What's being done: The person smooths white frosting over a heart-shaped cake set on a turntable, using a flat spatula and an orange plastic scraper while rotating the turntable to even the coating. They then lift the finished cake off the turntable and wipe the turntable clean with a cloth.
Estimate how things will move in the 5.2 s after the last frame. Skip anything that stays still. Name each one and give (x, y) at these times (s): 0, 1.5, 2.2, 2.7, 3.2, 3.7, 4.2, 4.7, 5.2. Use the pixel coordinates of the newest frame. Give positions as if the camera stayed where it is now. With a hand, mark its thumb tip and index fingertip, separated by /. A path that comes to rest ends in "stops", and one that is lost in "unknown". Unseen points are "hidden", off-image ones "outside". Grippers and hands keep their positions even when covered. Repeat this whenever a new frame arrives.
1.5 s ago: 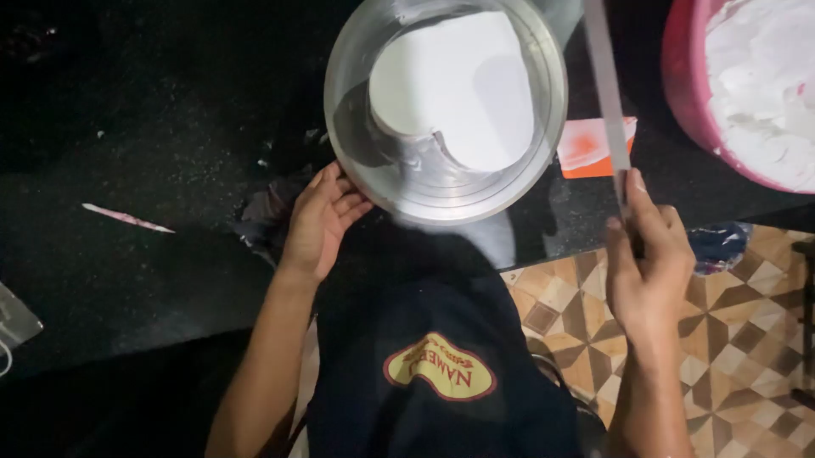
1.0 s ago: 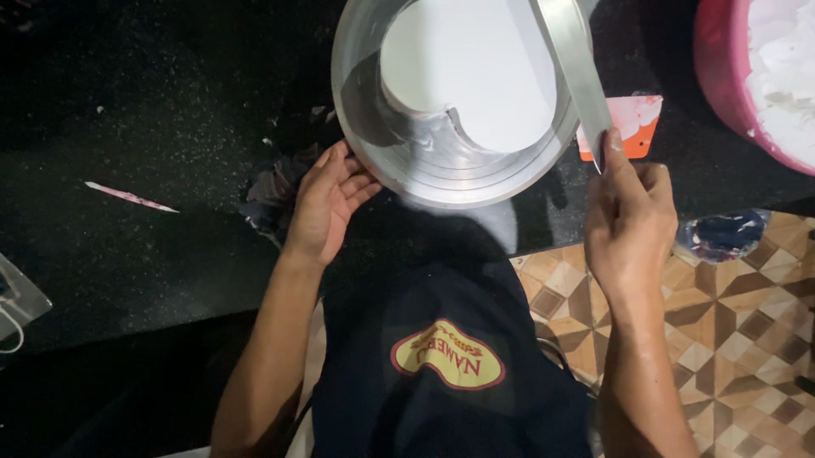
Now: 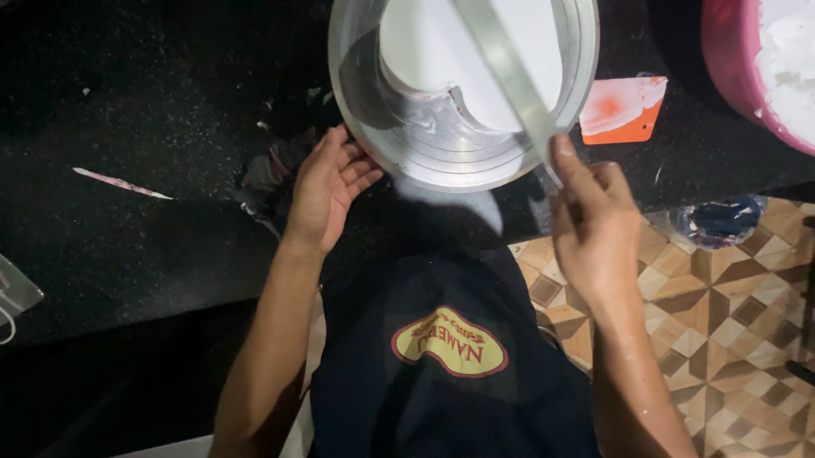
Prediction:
long metal spatula with black handle: (535, 117) (674, 208) (655, 164) (621, 122) (594, 116) (540, 136) (377, 194) (349, 244) (668, 208)
white heart-shaped cake: (469, 53) (515, 33) (532, 75) (547, 89) (539, 72) (539, 72) (539, 72) (539, 72) (496, 42)
round metal turntable: (463, 64) (492, 48) (498, 80) (505, 88) (497, 73) (497, 73) (497, 73) (497, 73) (474, 50)
dark cloth: (271, 178) (271, 178) (271, 178) (271, 178) (271, 178) (271, 178) (303, 197) (225, 180) (262, 160)
left hand: (333, 135)/(361, 120) (457, 235)/(458, 193) (385, 176)/(389, 148) (370, 156)/(381, 132) (370, 158)/(379, 135) (367, 152)/(378, 128) (290, 180)/(280, 169) (234, 170)/(194, 171) (384, 156)/(392, 142)
right hand: (564, 195)/(565, 135) (648, 274)/(664, 234) (633, 235)/(663, 191) (610, 202)/(632, 153) (589, 198)/(607, 150) (553, 217)/(561, 169) (436, 266)/(418, 213) (389, 279)/(387, 256) (641, 279)/(662, 228)

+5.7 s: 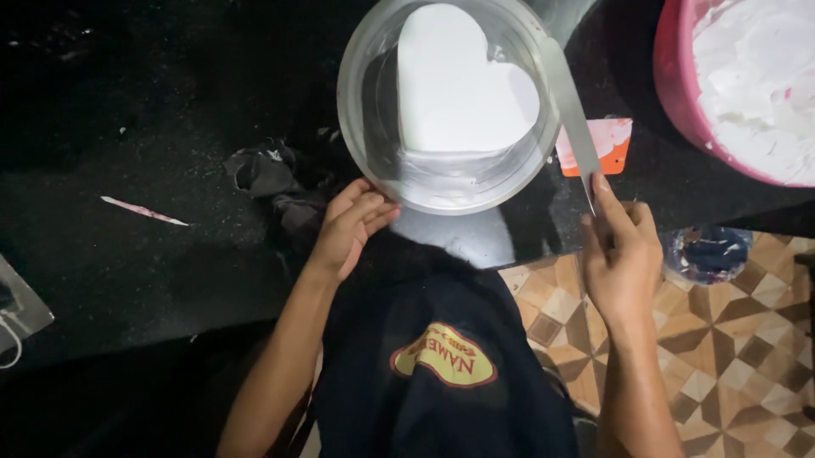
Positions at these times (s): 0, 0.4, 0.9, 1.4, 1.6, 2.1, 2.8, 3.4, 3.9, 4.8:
long metal spatula with black handle: (587, 159) (576, 148) (558, 144) (486, 177) (425, 217) (330, 240) (581, 164) (530, 124) (512, 127) (418, 234)
dark cloth: (278, 187) (278, 187) (278, 187) (278, 187) (292, 193) (256, 236) (277, 159) (277, 159) (277, 159) (281, 169)
left hand: (375, 197)/(386, 185) (367, 188)/(376, 173) (370, 191)/(381, 174) (352, 178)/(328, 144) (320, 186)/(291, 156) (240, 251)/(263, 219) (377, 193)/(382, 181) (374, 196)/(386, 203) (372, 195)/(386, 201) (328, 184)/(315, 155)
right hand: (588, 223)/(600, 176) (585, 212)/(590, 167) (570, 207)/(573, 162) (512, 234)/(504, 190) (473, 271)/(455, 230) (369, 251)/(343, 202) (585, 235)/(597, 185) (541, 182)/(544, 134) (529, 189)/(526, 141) (447, 281)/(434, 238)

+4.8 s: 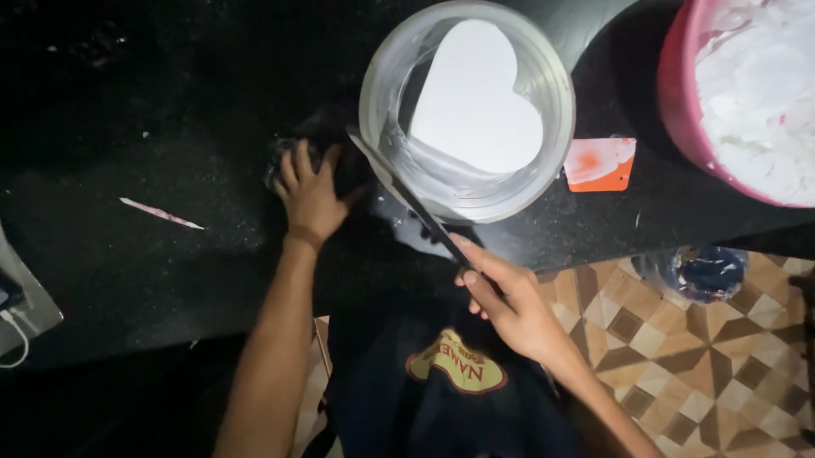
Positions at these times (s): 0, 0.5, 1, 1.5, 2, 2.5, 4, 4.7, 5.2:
long metal spatula with black handle: (439, 233) (358, 250) (624, 166) (597, 145) (573, 145) (508, 153) (369, 233) (654, 218) (647, 225)
white heart-shaped cake: (475, 104) (475, 104) (476, 101) (490, 104) (482, 106) (482, 106) (482, 106) (492, 81) (489, 100)
round metal turntable: (467, 112) (467, 112) (468, 111) (493, 117) (483, 109) (483, 109) (483, 109) (531, 82) (492, 105)
dark cloth: (306, 163) (280, 186) (306, 165) (306, 165) (306, 165) (306, 165) (256, 149) (266, 163) (266, 163)
left hand: (348, 180)/(336, 151) (278, 172)/(242, 166) (359, 169)/(377, 168) (360, 171)/(391, 172) (364, 175)/(391, 177) (364, 177)/(389, 179) (254, 148)/(225, 154) (426, 199)/(433, 180) (402, 192)/(415, 180)
right hand: (466, 279)/(455, 238) (387, 277)/(365, 231) (616, 228)/(634, 179) (597, 208)/(607, 163) (581, 212)/(584, 162) (528, 215)/(519, 168) (400, 265)/(400, 244) (639, 268)/(661, 232) (628, 258)/(648, 221)

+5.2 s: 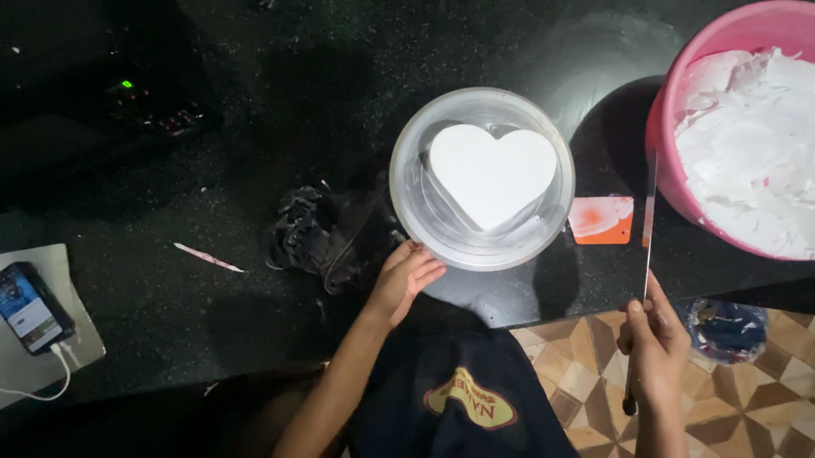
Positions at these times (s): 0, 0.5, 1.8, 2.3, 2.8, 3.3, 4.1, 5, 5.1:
long metal spatula with black handle: (644, 274) (622, 262) (617, 269) (609, 268) (601, 264) (600, 259) (603, 262) (592, 262) (592, 265)
white heart-shaped cake: (490, 173) (487, 173) (486, 165) (488, 154) (488, 156) (480, 160) (475, 166) (476, 155) (476, 156)
round metal turntable: (481, 179) (479, 178) (494, 177) (482, 173) (472, 172) stops
left hand: (422, 250)/(433, 239) (419, 252)/(428, 241) (399, 221)/(406, 215) (395, 216)/(399, 204) (423, 241)/(430, 237) (415, 238)/(421, 231) (414, 242)/(413, 234) (449, 263)/(452, 230) (448, 264)/(450, 230)
right hand: (631, 305)/(645, 271) (611, 298)/(626, 267) (610, 296)/(618, 268) (602, 290)/(608, 262) (595, 284)/(599, 256) (594, 280)/(598, 252) (599, 285)/(603, 257) (589, 286)/(593, 258) (589, 286)/(593, 259)

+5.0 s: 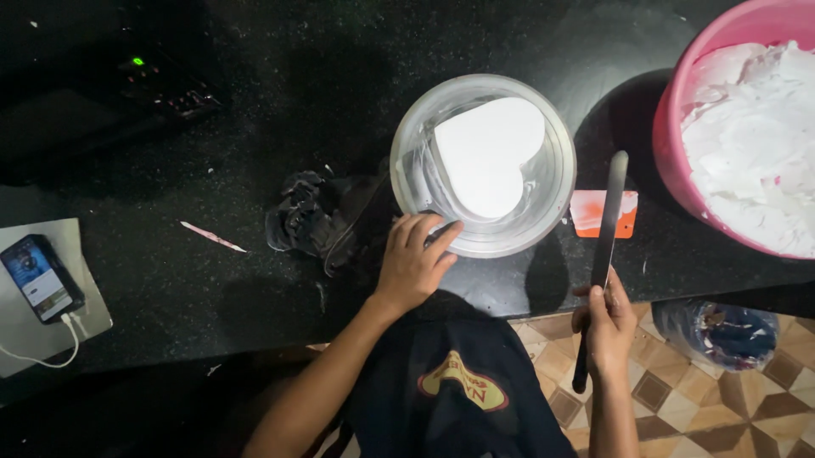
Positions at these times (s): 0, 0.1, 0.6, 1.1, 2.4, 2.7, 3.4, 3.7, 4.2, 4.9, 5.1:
long metal spatula with black handle: (601, 265) (601, 268) (600, 265) (633, 253) (562, 207) (528, 210) (424, 244) (407, 227) (468, 276) (566, 181) (553, 187)
white heart-shaped cake: (486, 153) (486, 153) (484, 153) (489, 154) (493, 165) (493, 165) (493, 165) (493, 165) (493, 165) (484, 174) (483, 174)
round metal turntable: (483, 165) (482, 166) (480, 166) (483, 165) (483, 173) (483, 173) (483, 173) (483, 173) (483, 173) (479, 175) (476, 182)
dark cloth: (316, 219) (316, 219) (316, 219) (316, 219) (316, 219) (316, 219) (324, 213) (334, 228) (310, 209) (322, 215) (322, 215)
left hand: (455, 259)/(459, 226) (454, 260)/(457, 226) (456, 269)/(461, 234) (412, 236)/(397, 213) (420, 239)/(424, 226) (422, 243)/(426, 229) (384, 223)/(363, 192) (340, 238)/(335, 222) (351, 234)/(333, 211) (399, 225)/(415, 218) (398, 225)/(416, 219)
right hand: (596, 289)/(603, 261) (597, 289)/(603, 262) (595, 285)/(600, 258) (619, 285)/(636, 256) (572, 252)/(575, 219) (540, 255)/(541, 221) (452, 286)/(442, 251) (435, 270)/(419, 223) (521, 329)/(489, 282) (583, 234)/(580, 197) (576, 237)/(567, 200)

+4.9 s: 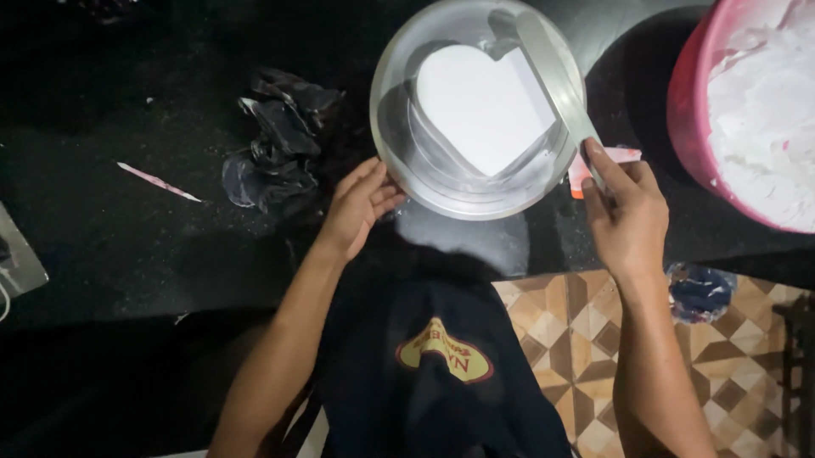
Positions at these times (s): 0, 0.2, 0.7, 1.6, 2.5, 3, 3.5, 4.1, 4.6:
long metal spatula with black handle: (579, 123) (564, 130) (489, 173) (518, 213) (518, 213) (518, 213) (518, 213) (518, 213) hidden
white heart-shaped cake: (486, 108) (486, 107) (486, 107) (486, 98) (509, 54) (509, 54) (509, 54) (520, 71) (523, 76)
round metal turntable: (479, 109) (475, 118) (475, 118) (476, 105) (491, 74) (491, 74) (491, 74) (499, 88) (501, 94)
dark cloth: (278, 146) (278, 146) (278, 146) (278, 146) (306, 228) (280, 187) (312, 231) (372, 241) (372, 241)
orange plastic scraper: (604, 167) (604, 167) (604, 167) (586, 200) (608, 240) (578, 225) (517, 196) (568, 152) (555, 135)
left hand: (378, 165)/(395, 158) (377, 164)/(397, 159) (375, 168)/(393, 163) (372, 176)/(387, 168) (348, 255)/(349, 230) (292, 245)/(268, 223) (335, 133)/(313, 117) (359, 103)/(384, 112) (359, 109)/(388, 120)
right hand: (589, 186)/(593, 144) (580, 189)/(578, 147) (518, 225)/(505, 188) (581, 215)/(656, 231) (620, 252)/(606, 252) (334, 220)/(306, 194) (510, 222)/(516, 195) (566, 182)/(569, 168) (555, 162)/(559, 146)

